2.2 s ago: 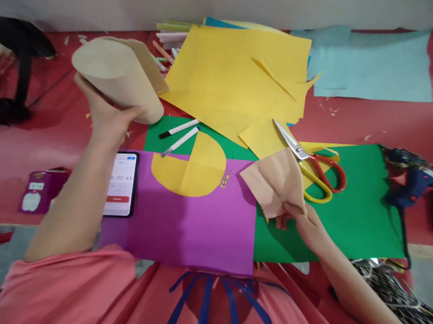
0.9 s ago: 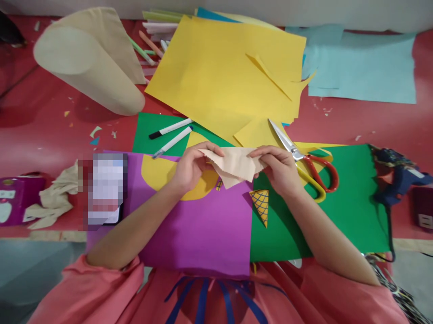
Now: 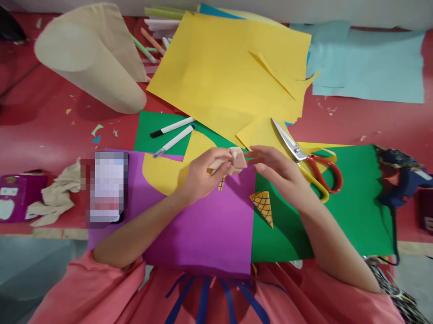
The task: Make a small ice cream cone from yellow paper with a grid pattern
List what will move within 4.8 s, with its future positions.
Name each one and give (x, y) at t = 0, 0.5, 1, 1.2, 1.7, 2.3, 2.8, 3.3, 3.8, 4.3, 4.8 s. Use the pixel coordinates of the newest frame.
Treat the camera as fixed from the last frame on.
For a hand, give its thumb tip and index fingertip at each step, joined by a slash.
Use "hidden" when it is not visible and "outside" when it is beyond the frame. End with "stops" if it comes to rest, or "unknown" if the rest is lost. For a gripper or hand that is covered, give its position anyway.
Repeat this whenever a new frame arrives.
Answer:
yellow paper cone with grid pattern: (262, 206) (257, 186) (235, 167) (239, 165) (240, 165) (240, 175) (241, 177) (238, 180) (231, 166) (233, 164) (222, 155)
beige tissue piece: (233, 161) (207, 148) (198, 156) (218, 160) (224, 168) (233, 172) (239, 177) (239, 180) (230, 165) hidden hidden
left hand: (231, 164)/(232, 155) (217, 149)/(213, 143) (202, 154)/(210, 142) (217, 165)/(222, 158) (226, 175)/(228, 166) (232, 177)/(233, 172) (239, 177)/(240, 159) (240, 181)/(245, 173) (228, 160)/(226, 158) (231, 164)/(233, 155) (221, 158)/(223, 154)
right hand: (258, 166)/(252, 153) (254, 196)/(260, 190) (234, 173)/(232, 160) (235, 172)/(233, 158) (238, 174)/(231, 156) (231, 182)/(230, 171) (229, 182)/(231, 174) (226, 185)/(232, 173) (234, 174)/(232, 155) (232, 166)/(233, 158) (229, 161)/(227, 155)

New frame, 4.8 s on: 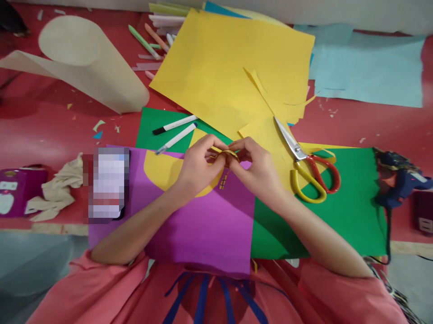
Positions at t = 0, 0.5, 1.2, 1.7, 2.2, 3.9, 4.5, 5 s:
beige tissue roll: (93, 64) (93, 64) (93, 64) (93, 64) (93, 64) hidden hidden (256, 135)
yellow paper cone with grid pattern: (226, 153) (233, 153) (227, 165) (226, 168) (225, 159) (238, 175) (239, 182) (239, 182)
left hand: (224, 156)/(226, 152) (227, 165)/(235, 142) (229, 170)/(225, 166) (223, 170)/(224, 165) (223, 166)/(221, 160) unknown
right hand: (231, 159)/(230, 154) (234, 153)/(239, 147) (233, 180)/(222, 166) (230, 168)/(230, 176) (230, 176)/(221, 166) (248, 162)/(241, 164) (262, 133)/(249, 114) (272, 117)/(242, 120)

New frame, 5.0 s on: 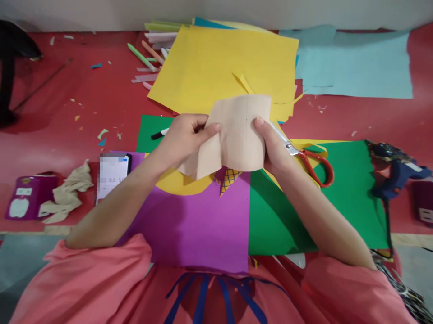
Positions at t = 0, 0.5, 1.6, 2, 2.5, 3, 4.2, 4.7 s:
beige tissue roll: (242, 133) (253, 124) (333, 84) stops
yellow paper cone with grid pattern: (229, 179) (229, 179) (229, 179) (227, 175) (249, 165) hidden (254, 163) (251, 155)
beige tissue piece: hidden hidden hidden (161, 143) (201, 151) (184, 151) (186, 149) (204, 137)
beige tissue piece: hidden hidden hidden hidden hidden hidden (286, 87) (249, 106)
left hand: (222, 124)/(210, 132) (215, 108)/(197, 135) unknown
right hand: (255, 115)/(232, 121) (268, 107)/(240, 109) (253, 153)/(253, 138) (235, 170)/(235, 170) (254, 154)/(257, 159) (216, 160)/(211, 148) (282, 115)/(296, 76) (253, 163)/(258, 155)

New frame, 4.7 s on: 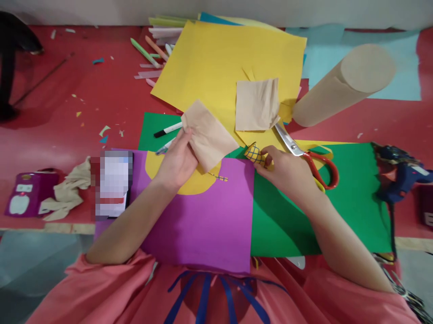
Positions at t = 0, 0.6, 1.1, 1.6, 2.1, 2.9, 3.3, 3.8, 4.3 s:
yellow paper cone with grid pattern: (255, 155) (236, 161) (240, 166) (243, 165) (238, 160) (235, 161) (235, 169) (237, 171) (234, 170)
beige tissue piece: (208, 136) (217, 143) (221, 144) (218, 147) (199, 137) (204, 155) (214, 168) (224, 171) (221, 168)
left hand: (192, 126)/(199, 123) (212, 140)/(210, 136) (224, 151)/(217, 150) (221, 152)/(214, 151) (209, 143)/(203, 143) (213, 154)/(207, 155) (222, 168)/(219, 161) (224, 176)/(229, 172) (231, 169)/(230, 159)
right hand: (257, 163)/(262, 156) (234, 170)/(232, 161) (240, 178)/(233, 163) (246, 179)/(237, 164) (242, 169)/(239, 160) (240, 170)/(237, 164) (237, 177)/(231, 168) (237, 178)/(231, 168) (234, 178)/(226, 168)

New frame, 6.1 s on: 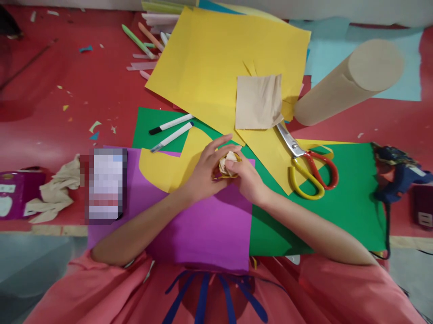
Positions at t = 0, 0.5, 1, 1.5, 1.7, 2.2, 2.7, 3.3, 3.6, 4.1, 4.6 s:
yellow paper cone with grid pattern: (229, 169) (220, 169) (218, 173) (219, 175) (220, 174) (219, 174) (218, 174) (221, 174) (221, 174) (219, 167) (223, 171)
beige tissue piece: (229, 163) (222, 166) (220, 173) (221, 177) (221, 174) (220, 173) (219, 173) (221, 174) (220, 175) (219, 166) (223, 170)
left hand: (236, 176)/(240, 148) (226, 174)/(225, 164) (224, 175)/(223, 170) (225, 174)/(225, 171) (228, 177)/(226, 173) (226, 176)/(227, 171) (226, 176)/(225, 171) (226, 174)/(228, 168) (227, 176)/(228, 169) (229, 170)/(221, 165) (230, 174)/(223, 171)
right hand: (222, 160)/(218, 155) (217, 176)/(210, 147) (210, 176)/(203, 162) (215, 169)/(204, 163) (221, 182)/(205, 165) (218, 180)/(204, 166) (216, 170)/(206, 165) (215, 172)/(206, 165) (220, 171)/(207, 167) (228, 156)/(222, 144) (227, 165)/(228, 169)

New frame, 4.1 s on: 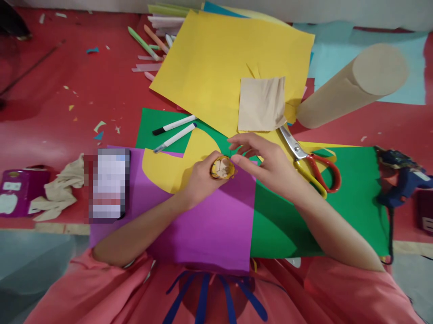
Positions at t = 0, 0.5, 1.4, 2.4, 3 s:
yellow paper cone with grid pattern: (222, 168) (225, 172) (216, 163) (221, 166) (212, 157)
beige tissue piece: (222, 167) (226, 171) (216, 163) (221, 166) (211, 156)
left hand: (231, 172)/(224, 166) (232, 176)/(226, 173) (222, 171)/(216, 162) (227, 176)/(221, 167) (212, 157)/(214, 159)
right hand: (231, 158)/(225, 146) (230, 166)/(230, 171) (228, 179)/(211, 170) (226, 175)/(223, 178) (264, 164)/(265, 147)

